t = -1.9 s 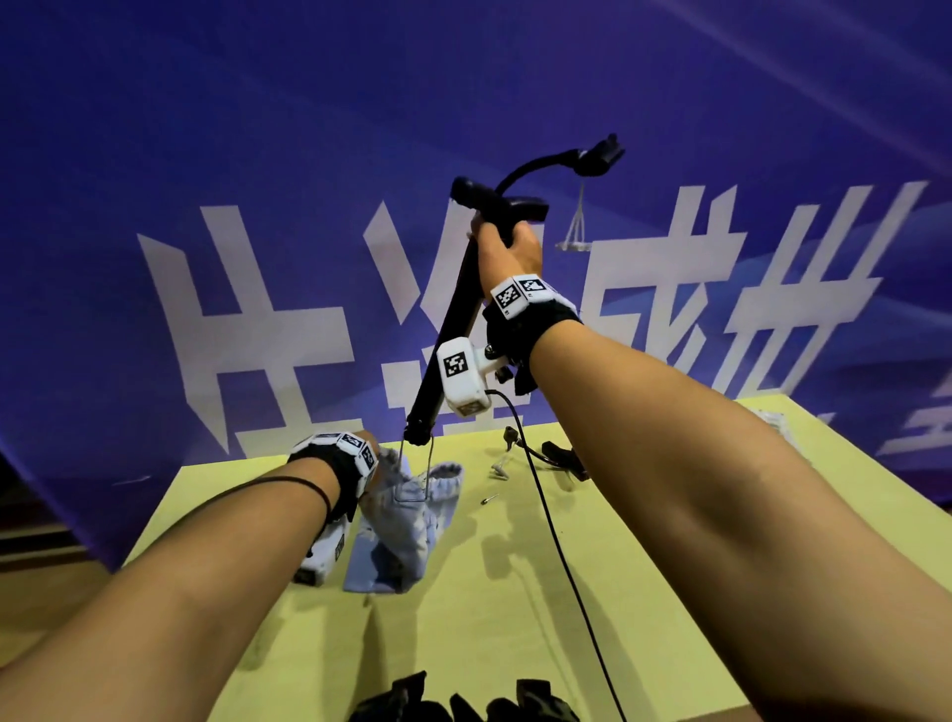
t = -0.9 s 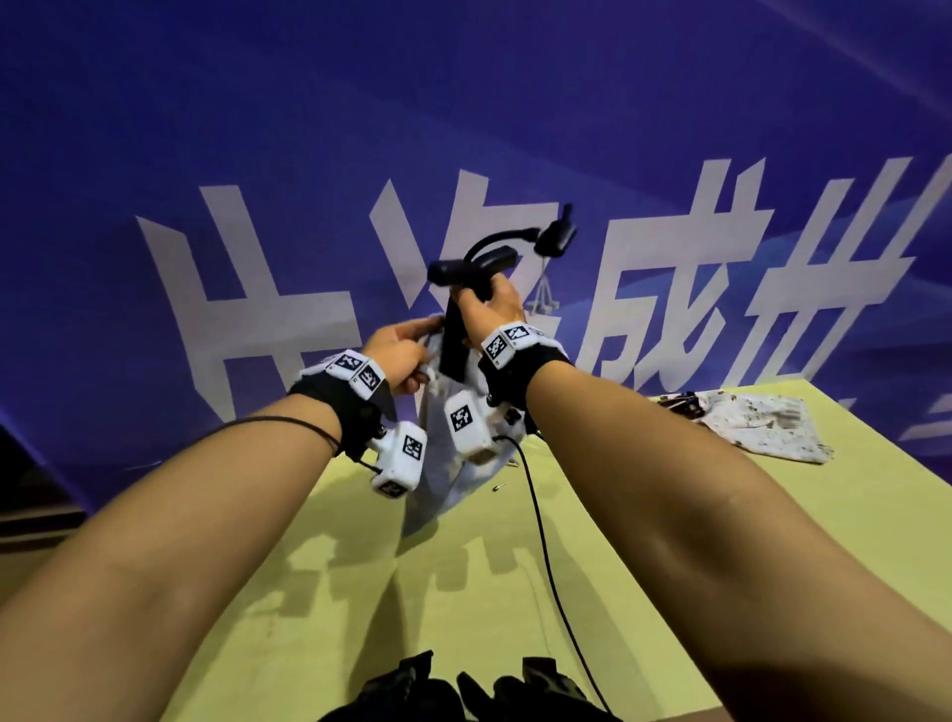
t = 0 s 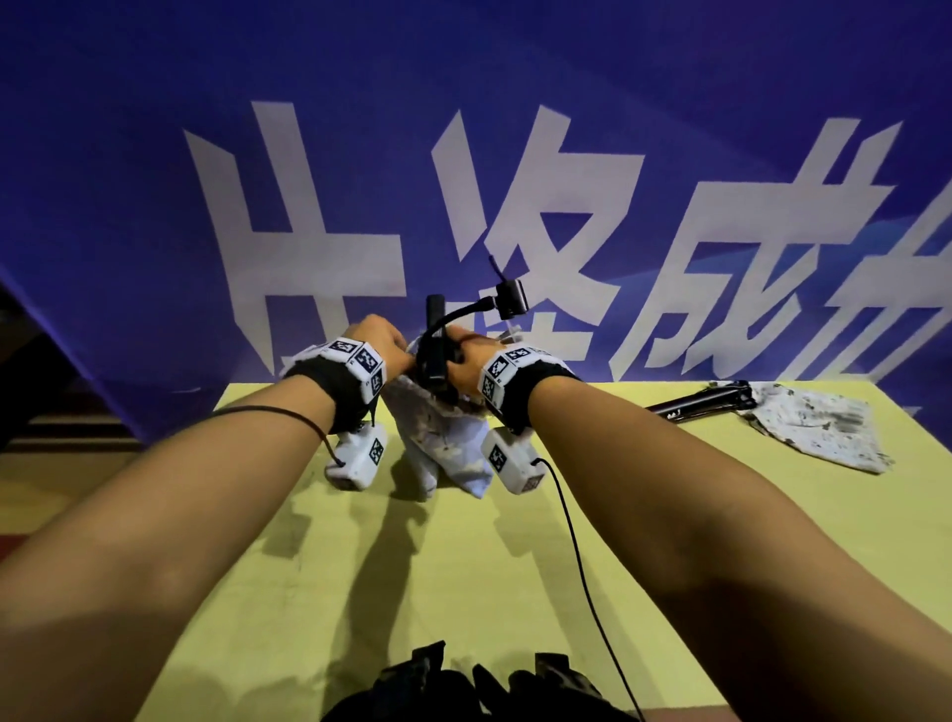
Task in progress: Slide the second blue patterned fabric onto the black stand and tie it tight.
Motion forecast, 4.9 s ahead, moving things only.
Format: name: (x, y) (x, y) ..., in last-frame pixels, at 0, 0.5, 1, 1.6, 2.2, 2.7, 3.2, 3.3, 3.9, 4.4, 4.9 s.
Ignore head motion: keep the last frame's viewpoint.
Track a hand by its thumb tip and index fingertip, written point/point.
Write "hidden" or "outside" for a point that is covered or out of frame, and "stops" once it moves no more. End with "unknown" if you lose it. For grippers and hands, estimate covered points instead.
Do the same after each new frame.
black hand pump (stand): (434, 362) (424, 374) (425, 359) (419, 368) (447, 355) (498, 307) (486, 331) (478, 337) (427, 325) (410, 300) (418, 305)
blue patterned drawstring bag: (443, 439) (421, 426) (431, 422) (440, 425) (461, 413) (473, 402) (480, 387) (476, 387) (443, 381) (422, 395) (426, 395)
left hand: (409, 360)/(403, 368) (399, 336)/(391, 346) (388, 272)/(396, 285) (430, 308)/(432, 279) (466, 316)/(473, 280) (471, 317)/(476, 299) (460, 338)/(469, 315) (453, 339)/(471, 302) (411, 326)/(421, 271) (401, 314)/(405, 250) (408, 317)/(416, 250)
right hand: (434, 357)/(438, 339) (414, 360)/(412, 344) (418, 351)/(413, 341) (435, 395)/(463, 377) (488, 378)/(495, 391) (530, 332)/(523, 328) (525, 305)/(520, 314) (521, 307)/(513, 315) (482, 292)/(465, 303) (467, 325)/(473, 338) (465, 348)/(474, 354)

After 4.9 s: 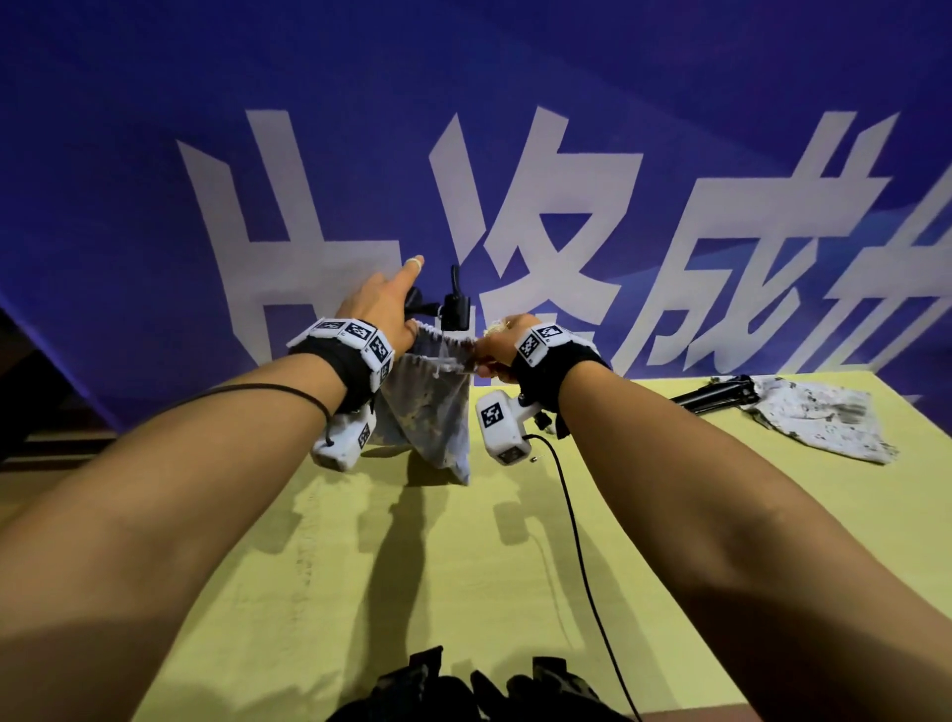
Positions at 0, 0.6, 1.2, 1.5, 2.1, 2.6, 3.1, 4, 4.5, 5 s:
black hand pump (stand): (421, 311) (427, 319) (421, 348) (418, 342) (421, 321) (434, 333) (436, 333) (430, 320) (755, 359) outside
blue patterned drawstring bag: (431, 402) (455, 419) (435, 402) (433, 407) (439, 400) (455, 458) (464, 437) (455, 419) (764, 453) outside
left hand: (411, 324)/(416, 256) (427, 339)/(433, 282) (430, 287)/(441, 265) (443, 306)/(438, 279) (435, 288)/(447, 248) (436, 296)/(445, 274) (451, 279)/(461, 283) (456, 280)/(485, 268) (811, 314)/(836, 298) outside
right hand: (469, 353)/(479, 359) (491, 301)/(489, 274) (459, 280)/(452, 296) (462, 268)/(432, 274) (450, 315)/(452, 297) (404, 345)/(413, 334) (404, 341)/(415, 327) (450, 302)/(451, 293) (821, 312)/(854, 323) outside

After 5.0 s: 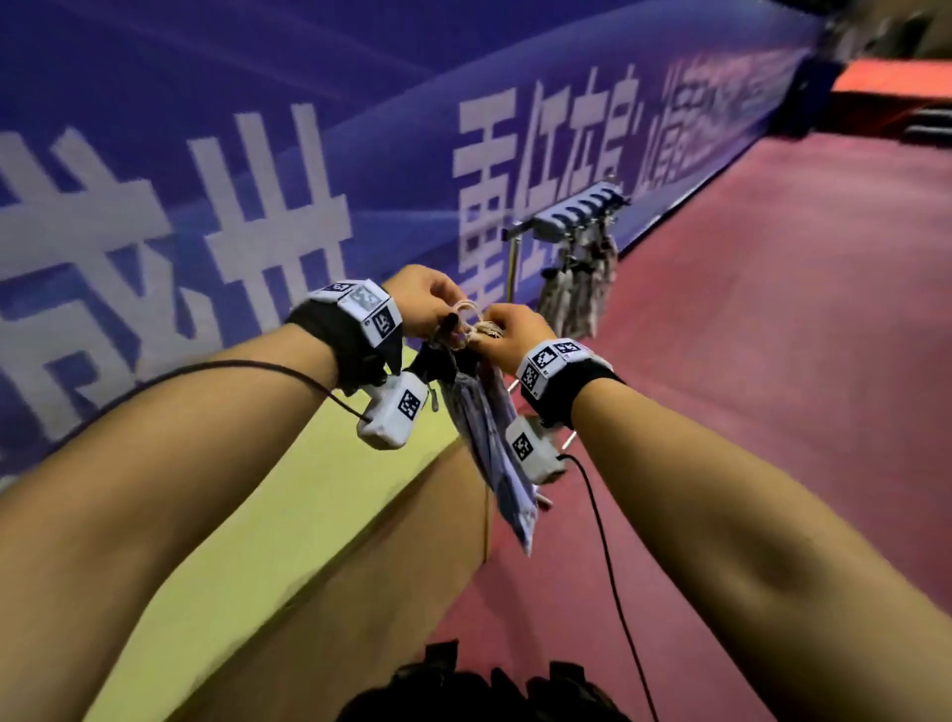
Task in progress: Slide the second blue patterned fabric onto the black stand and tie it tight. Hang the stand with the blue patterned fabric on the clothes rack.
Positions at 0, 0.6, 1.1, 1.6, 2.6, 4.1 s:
black hand pump (stand): (443, 359) (608, 301) (628, 242) (650, 221) (625, 220) (624, 203)
blue patterned drawstring bag: (485, 439) (615, 353) (646, 261) (680, 229) (654, 219) (655, 232)
left hand: (455, 331)/(462, 318) (609, 277)/(620, 278) (637, 230)/(634, 234) (658, 204)/(655, 207) (619, 201)/(616, 207) (611, 170)/(603, 176)
right hand: (469, 337)/(484, 344) (615, 290)/(615, 288) (642, 232)/(637, 230) (651, 212)/(654, 208) (621, 206)/(623, 203) (622, 175)/(619, 172)

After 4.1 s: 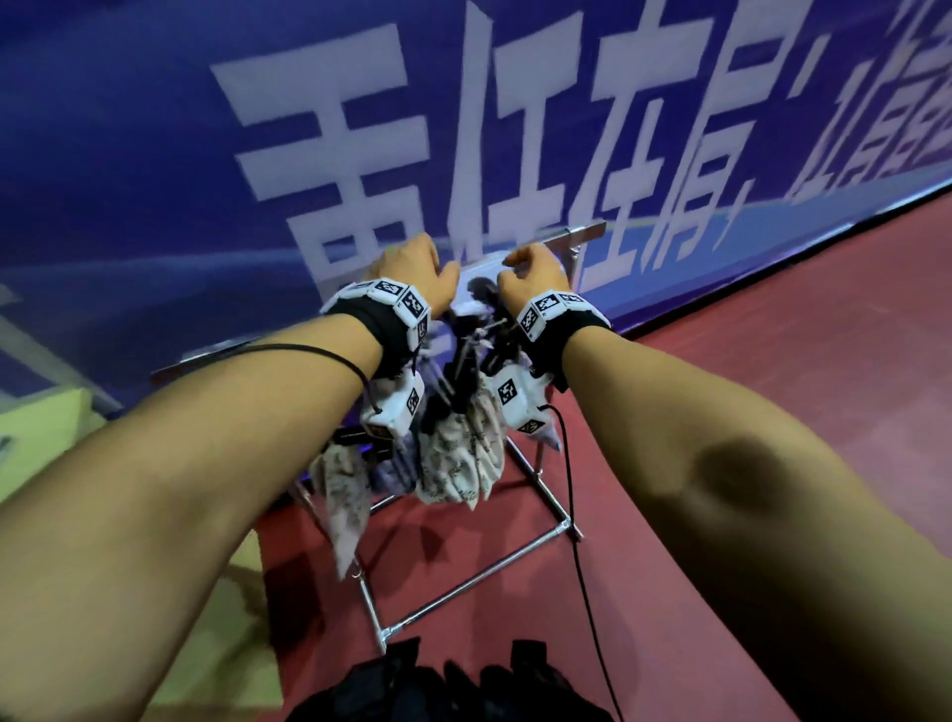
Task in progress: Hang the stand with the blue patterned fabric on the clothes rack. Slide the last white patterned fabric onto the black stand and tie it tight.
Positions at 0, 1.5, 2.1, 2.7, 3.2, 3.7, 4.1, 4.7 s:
left hand: (456, 267)/(436, 276) outside outside outside outside outside outside outside
right hand: (504, 275)/(503, 264) outside outside outside outside outside outside outside

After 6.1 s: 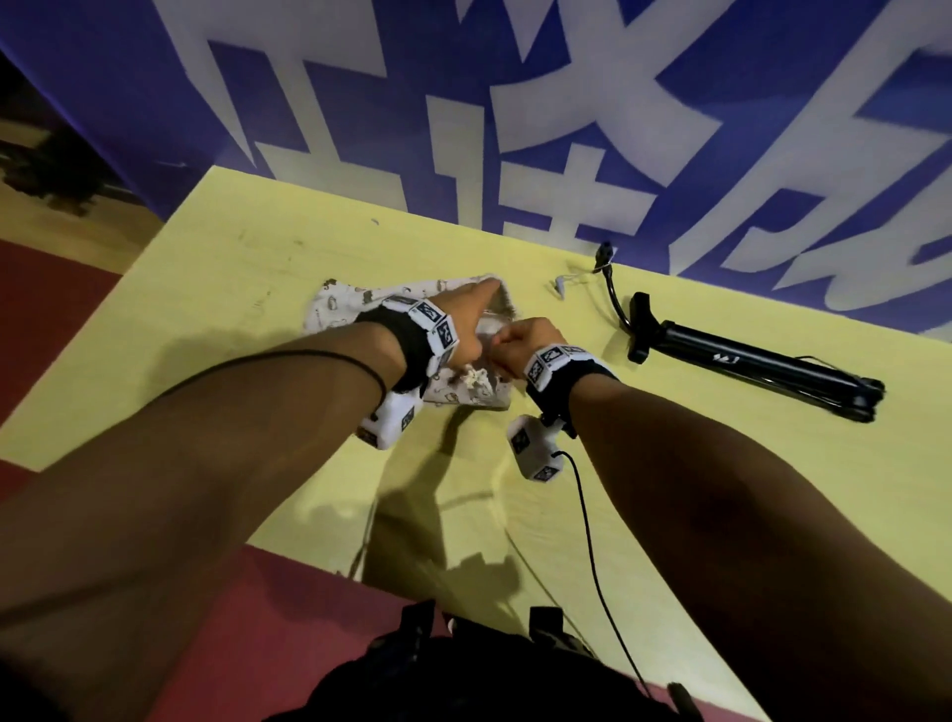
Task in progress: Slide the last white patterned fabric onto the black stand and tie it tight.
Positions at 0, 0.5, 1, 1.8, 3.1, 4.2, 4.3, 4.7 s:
black hand pump (stand): (751, 365) (751, 365) (751, 365) (719, 376) (681, 251) (688, 207) (677, 210) (616, 248)
white patterned drawstring bag: (424, 335) (474, 345) (560, 371) (534, 327) (558, 375) (562, 458) (579, 439) (603, 405)
left hand: (476, 337)/(500, 272) (484, 298)/(509, 237) (584, 319)/(593, 309) (644, 350)/(624, 349) (538, 319)/(589, 259) (544, 325)/(632, 261) (558, 300)/(642, 248) (546, 261)/(612, 211)
right hand: (491, 350)/(491, 358) (523, 346)/(515, 340) (660, 356)/(654, 353) (739, 401)/(736, 367) (689, 263)/(704, 237) (668, 257)/(700, 227) (632, 297)/(665, 259) (611, 358)/(641, 314)

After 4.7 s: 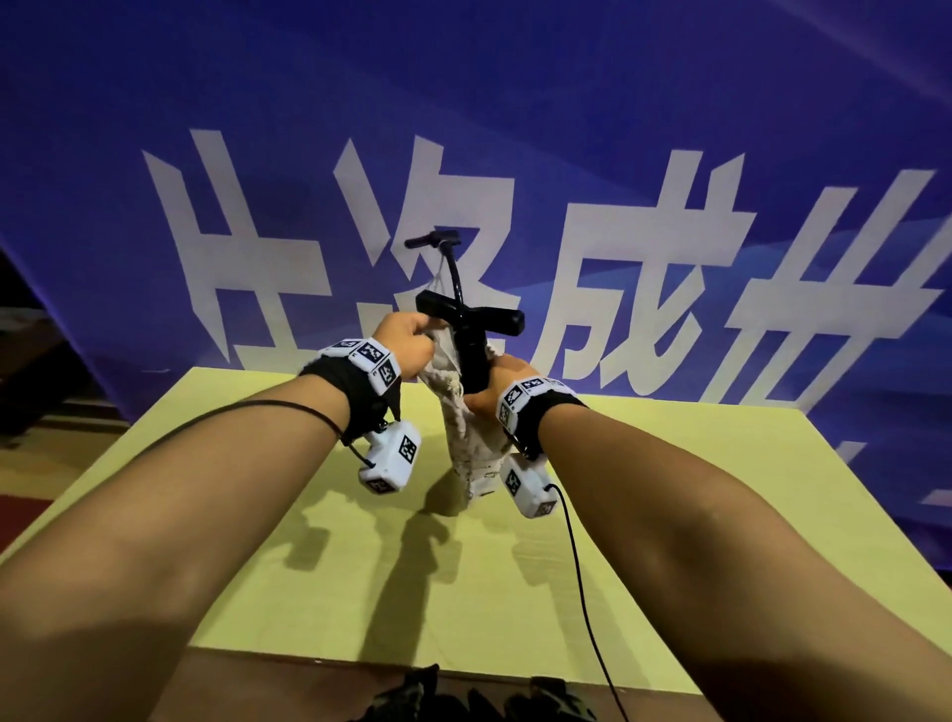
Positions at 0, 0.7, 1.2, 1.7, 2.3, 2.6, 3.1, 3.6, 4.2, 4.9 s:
black hand pump (stand): (472, 357) (447, 376) (449, 381) (432, 382) (408, 368) (406, 362) (417, 344) (406, 355) (467, 358) (489, 360)
white patterned drawstring bag: (469, 424) (446, 456) (447, 460) (438, 453) (426, 446) (424, 444) (436, 446) (428, 439) (466, 441) (475, 451)
left hand: (419, 348)/(448, 326) (422, 311)/(418, 357) (427, 331)/(414, 344) (408, 327)/(417, 336) (395, 357)/(378, 364) (372, 363)/(369, 382) (413, 274)/(420, 280) (418, 328)/(420, 334) (482, 336)/(478, 309) (511, 341)/(509, 337)
right hand: (468, 400)/(483, 380) (473, 316)/(473, 377) (471, 334)/(487, 414) (452, 319)/(473, 376) (406, 325)/(432, 345) (407, 322)/(430, 343) (410, 324)/(429, 345) (431, 335)/(434, 354) (505, 332)/(508, 340) (515, 284)/(506, 288)

